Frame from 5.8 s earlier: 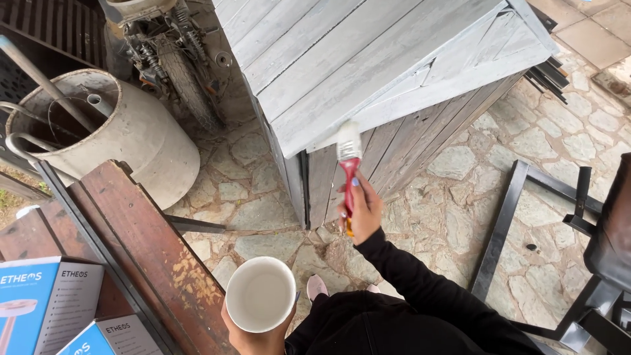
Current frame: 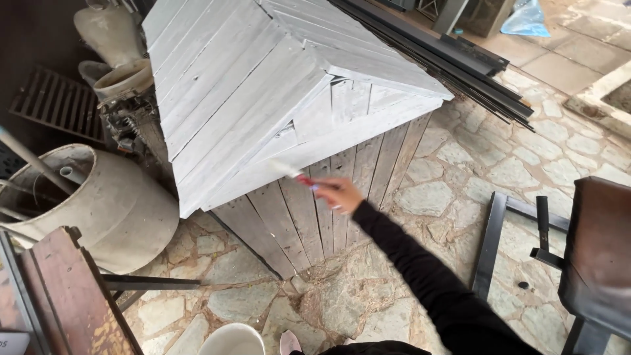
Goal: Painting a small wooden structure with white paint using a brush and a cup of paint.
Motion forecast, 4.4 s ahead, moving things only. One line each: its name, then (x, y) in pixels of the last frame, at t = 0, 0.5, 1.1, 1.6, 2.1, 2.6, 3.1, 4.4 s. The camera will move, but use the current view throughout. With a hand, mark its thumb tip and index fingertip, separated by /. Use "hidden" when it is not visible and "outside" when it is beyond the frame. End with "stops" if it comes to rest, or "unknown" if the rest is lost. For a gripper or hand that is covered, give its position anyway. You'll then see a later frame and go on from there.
paintbrush with red and yellow handle: (306, 180) (449, 130) (430, 228) (443, 251) (444, 277) (453, 333) outside outside
white paper paint cup: hidden hidden (267, 302) (280, 314) (269, 336) (259, 347) outside outside
right hand: (314, 190)/(311, 179) (453, 132)/(459, 120) (440, 236)/(429, 226) (459, 260)/(438, 242) (453, 274)/(448, 268) (478, 348)/(473, 325) outside outside

